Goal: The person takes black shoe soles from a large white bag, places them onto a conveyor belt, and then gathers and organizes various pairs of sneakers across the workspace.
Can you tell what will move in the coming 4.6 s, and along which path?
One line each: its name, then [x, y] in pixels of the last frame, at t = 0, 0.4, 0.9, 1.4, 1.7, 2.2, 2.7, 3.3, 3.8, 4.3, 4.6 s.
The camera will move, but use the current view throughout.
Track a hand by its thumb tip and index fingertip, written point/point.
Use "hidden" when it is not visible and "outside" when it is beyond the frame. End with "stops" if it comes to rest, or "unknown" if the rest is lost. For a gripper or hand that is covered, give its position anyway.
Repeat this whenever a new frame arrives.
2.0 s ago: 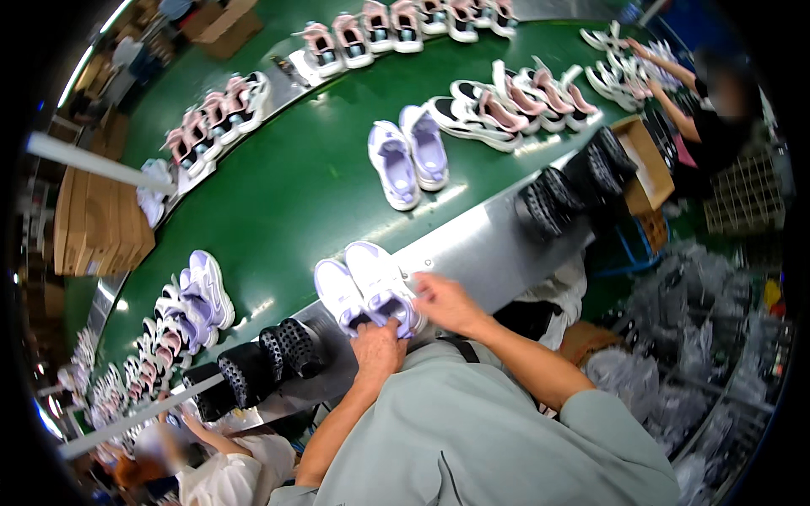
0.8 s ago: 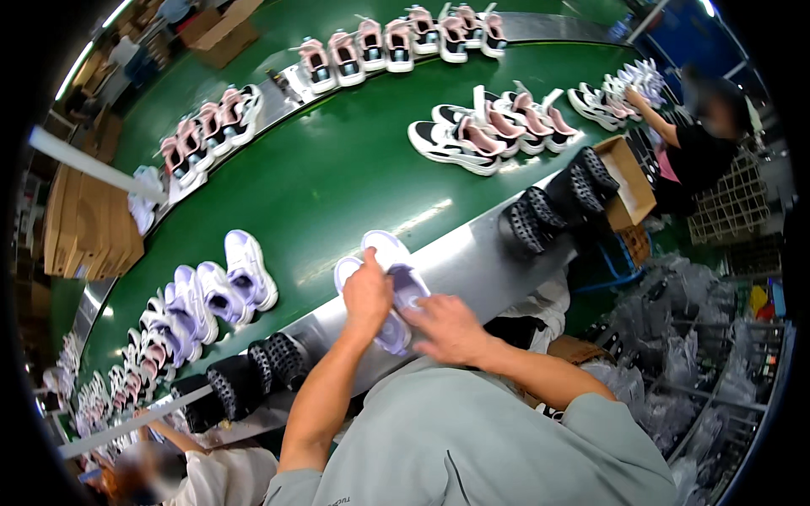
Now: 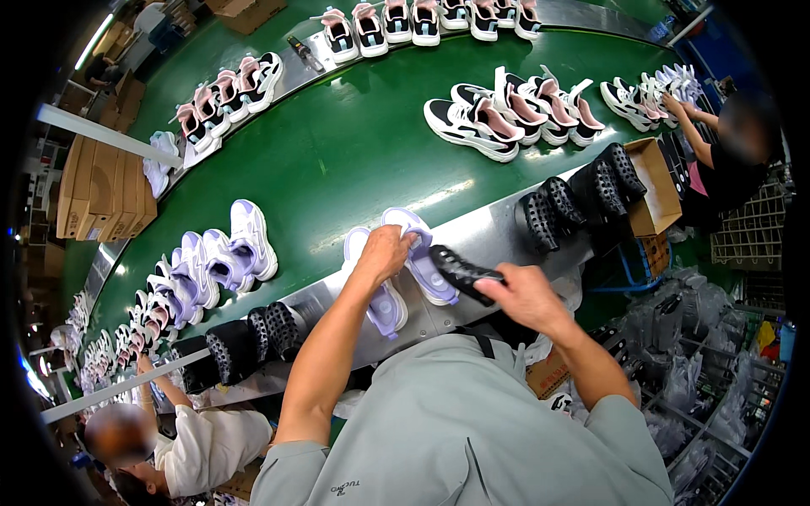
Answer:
white and lavender sneaker: [377, 288] [377, 288] [377, 288] [377, 288] [377, 288] [377, 288] [383, 251] [386, 274] [383, 265] [386, 271] [390, 273]
white and lavender sneaker: [420, 256] [428, 241] stops
black perforated shoe insert: [464, 275] [441, 256] [446, 251] hidden hidden hidden hidden hidden hidden hidden hidden
black perforated shoe insert: hidden hidden hidden hidden [262, 336] [338, 305] [422, 310] [415, 281] [398, 277] hidden hidden
left hand: [414, 236]/[398, 244] [443, 246]/[432, 238] [435, 278]/[410, 254] [384, 300]/[368, 285] [276, 352]/[262, 356] [354, 338]/[319, 324] [402, 269]/[388, 259] [406, 266]/[403, 264] [402, 291]/[383, 277] [399, 292]/[391, 282] [402, 304]/[405, 296]
right hand: [483, 280]/[502, 286] [441, 274]/[456, 261] [452, 255]/[461, 243] [466, 256]/[481, 250] [431, 289]/[441, 289] [352, 309]/[355, 300] [430, 325]/[456, 313] [422, 295]/[429, 279] [415, 273]/[408, 261] [409, 280]/[401, 270] [422, 249]/[419, 254]

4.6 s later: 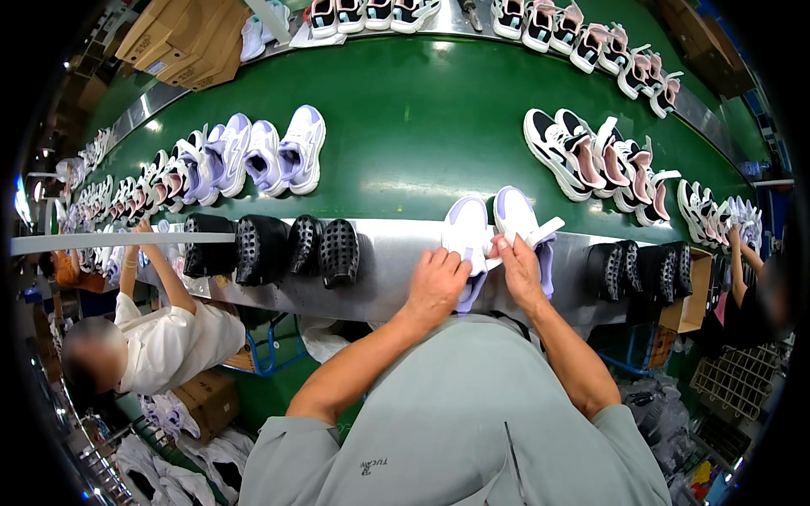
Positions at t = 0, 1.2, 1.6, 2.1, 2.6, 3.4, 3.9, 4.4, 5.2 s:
white and lavender sneaker: [466, 247] [466, 281] [459, 299] [452, 299] [437, 247] stops
white and lavender sneaker: [523, 235] [523, 235] [523, 235] [523, 235] [523, 235] [527, 253] [529, 252] [522, 253] [520, 256]
left hand: [460, 280]/[467, 275] [428, 297]/[431, 267] [424, 295]/[441, 260] [427, 299]/[437, 267] [427, 278]/[417, 280] [489, 265]/[485, 254] [502, 290]/[509, 280] [497, 280]/[480, 286] [494, 271]/[478, 282]
right hand: [501, 239]/[493, 242] [488, 283]/[488, 284] [470, 286]/[473, 285] [459, 283]/[471, 275] [457, 279]/[461, 271] [511, 277]/[508, 266] [503, 281]/[511, 285] [504, 285]/[504, 286] [506, 274]/[504, 281]

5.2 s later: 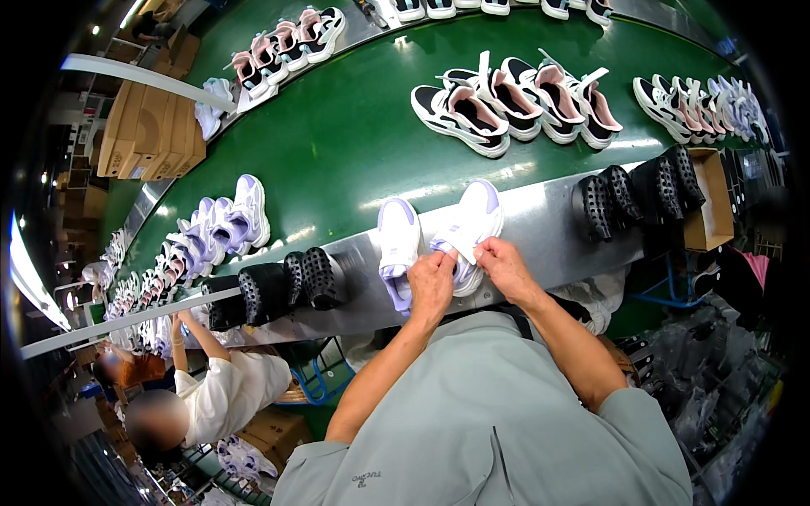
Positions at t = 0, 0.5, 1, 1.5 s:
white and lavender sneaker: [399, 250] [400, 246] [386, 219] [285, 187]
white and lavender sneaker: [467, 231] [459, 241] [425, 209] [316, 166]
pair of black, white and pink sneakers: [576, 104] [576, 104] [576, 104] [583, 80]
left hand: [455, 254]/[446, 269] [428, 304]/[428, 284] [432, 265]/[423, 254] [406, 193]/[393, 177]
right hand: [472, 252]/[474, 259] [477, 264]/[487, 255] [527, 175]/[530, 143] [581, 120]/[592, 106]

